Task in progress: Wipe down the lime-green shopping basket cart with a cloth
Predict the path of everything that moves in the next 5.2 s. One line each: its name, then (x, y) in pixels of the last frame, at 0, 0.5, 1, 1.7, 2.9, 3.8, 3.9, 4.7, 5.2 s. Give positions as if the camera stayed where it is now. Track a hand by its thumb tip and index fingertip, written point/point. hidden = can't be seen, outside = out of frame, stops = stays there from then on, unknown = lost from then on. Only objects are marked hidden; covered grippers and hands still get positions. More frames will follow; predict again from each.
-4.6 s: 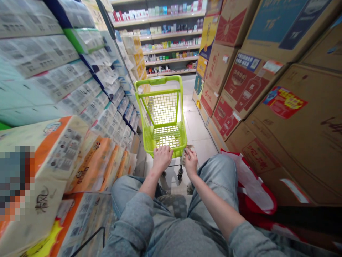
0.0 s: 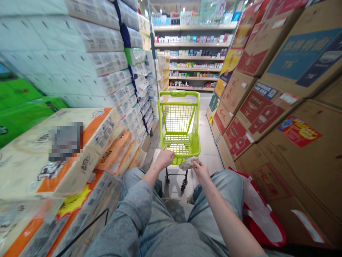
grey-beige cleaning cloth: (188, 163) (183, 170) (185, 166) (188, 165) (187, 168) (186, 164) (186, 164) (192, 161) (192, 149)
left hand: (175, 154)/(175, 156) (177, 155)/(176, 159) (180, 155)/(179, 157) (182, 154)/(181, 156) (179, 150)/(181, 150) (182, 152)/(181, 154) (182, 152)/(181, 155) (182, 152)/(180, 154) (182, 153)/(184, 149)
right hand: (193, 162)/(193, 161) (186, 166)/(186, 166) (189, 158)/(188, 162) (190, 160)/(190, 161) (187, 162)/(188, 164) (186, 156)/(185, 159) (186, 156)/(185, 159) (197, 154)/(196, 159) (195, 152)/(192, 147)

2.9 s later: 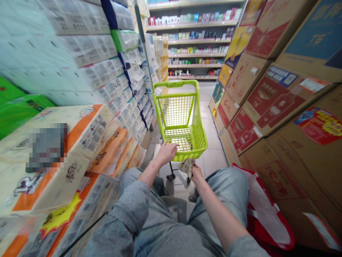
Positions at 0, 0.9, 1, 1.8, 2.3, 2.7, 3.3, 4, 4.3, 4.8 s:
grey-beige cleaning cloth: (188, 168) (186, 163) (187, 163) (194, 160) (193, 148) (185, 149) (190, 148) (189, 147) (183, 149) (194, 148)
left hand: (178, 150)/(181, 149) (182, 151)/(181, 154) (182, 151)/(181, 154) (182, 151)/(180, 154) (183, 152)/(184, 148) (178, 154)/(181, 144) (182, 156)/(185, 144) (179, 148)/(178, 148) (179, 148)/(178, 149) (185, 151)/(185, 150)
right hand: (188, 161)/(189, 163) (187, 155)/(186, 157) (187, 155)/(186, 158) (199, 153)/(198, 158) (197, 151)/(193, 145) (184, 155)/(179, 149) (191, 151)/(188, 148) (191, 153)/(187, 148) (184, 155)/(180, 149) (197, 147)/(197, 153)

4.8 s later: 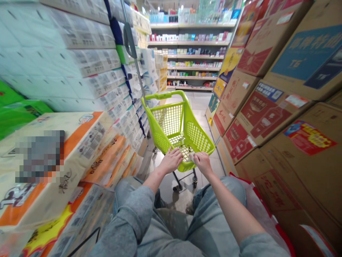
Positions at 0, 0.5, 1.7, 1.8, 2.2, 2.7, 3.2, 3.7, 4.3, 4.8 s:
lime-green shopping cart: (176, 131) (174, 132) (166, 138) (164, 138) (162, 138) stops
grey-beige cleaning cloth: (192, 156) (199, 158) (207, 158) (205, 158) (201, 161) (202, 162) (196, 170) (200, 168) (205, 164) (200, 162)
left hand: (183, 159)/(183, 158) (181, 154)/(182, 149) (187, 156)/(182, 155) (187, 156)/(181, 155) (185, 157)/(179, 156) (186, 156)/(180, 155) (186, 155)/(181, 154) (187, 154)/(181, 153) (187, 154)/(182, 153) (183, 154)/(184, 149)
right hand: (195, 155)/(195, 161) (203, 154)/(205, 160) (211, 155)/(207, 154) (209, 156)/(205, 155) (202, 160)/(199, 158) (209, 161)/(207, 161) (200, 168)/(201, 168) (199, 164)/(200, 163) (205, 163)/(207, 162) (202, 161)/(202, 158)

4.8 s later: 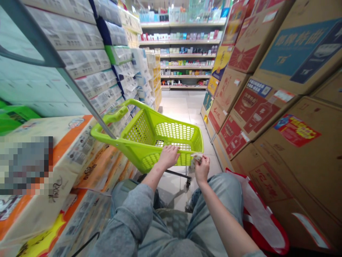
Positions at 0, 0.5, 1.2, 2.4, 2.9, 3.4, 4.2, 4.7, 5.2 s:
grey-beige cleaning cloth: (196, 161) (197, 159) (188, 156) (181, 157) (182, 160) (180, 161) (177, 162) (179, 163) (180, 164)
left hand: (179, 154)/(180, 149) (168, 149)/(165, 150) (172, 149)/(169, 149) stops
right hand: (198, 159)/(197, 156) (197, 157)/(200, 153) (191, 155)/(190, 151) (187, 150)/(186, 153) (187, 153)/(186, 156) (181, 157)/(182, 156) (182, 156)/(182, 157) (182, 156)/(184, 158) (183, 156)/(184, 159)

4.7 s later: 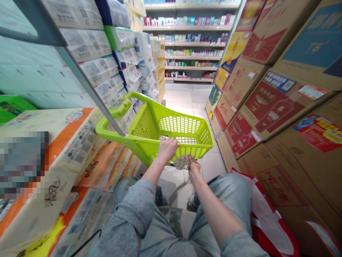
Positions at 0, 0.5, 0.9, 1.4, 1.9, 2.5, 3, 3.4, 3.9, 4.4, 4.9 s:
lime-green shopping cart: (160, 133) (160, 134) (161, 134) (163, 135) (166, 136) (175, 135) (178, 135) (182, 137) (187, 137) (185, 135) (182, 133)
grey-beige cleaning cloth: (184, 162) (186, 163) (191, 147) (190, 151) (206, 148) (192, 151) (198, 146) (185, 150) (187, 148) (216, 142) (211, 144)
left hand: (179, 145)/(176, 146) (179, 145)/(176, 146) (179, 145)/(175, 146) (164, 141)/(158, 142) (161, 141)/(155, 142) (174, 142)/(168, 144) (173, 142)/(167, 143) (179, 143)/(173, 144) (183, 143)/(176, 144) stops
right hand: (188, 154)/(189, 156) (189, 155)/(190, 158) (190, 145)/(189, 143) (190, 145)/(189, 143) (210, 142)/(209, 141) (195, 143)/(194, 141) (201, 141)/(199, 137) (188, 142)/(184, 140) (191, 142)/(187, 140) (221, 144)/(218, 141) (212, 141)/(209, 139)

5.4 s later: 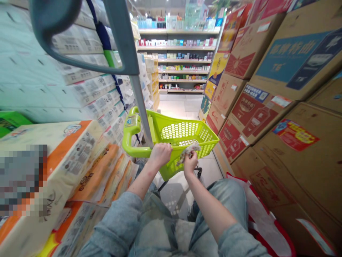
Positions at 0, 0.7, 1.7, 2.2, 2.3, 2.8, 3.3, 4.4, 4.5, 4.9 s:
grey-beige cleaning cloth: (190, 150) (188, 159) (173, 167) (182, 161) (182, 160) (175, 166) (180, 162) (185, 145) (182, 146) (176, 148)
left hand: (172, 148)/(168, 151) (172, 149)/(168, 151) (172, 149)/(170, 150) (170, 152)/(174, 147) (160, 147)/(159, 141) (157, 139)/(150, 135) (162, 139)/(153, 131) (161, 142)/(154, 132) (161, 143)/(154, 133) (157, 145)/(151, 148)
right hand: (189, 152)/(188, 150) (186, 161)/(184, 158) (172, 166)/(170, 164) (181, 158)/(179, 156) (181, 158)/(179, 155) (172, 168)/(170, 167) (179, 159)/(179, 157) (186, 141)/(183, 141) (180, 143)/(176, 142) (174, 148)/(168, 142)

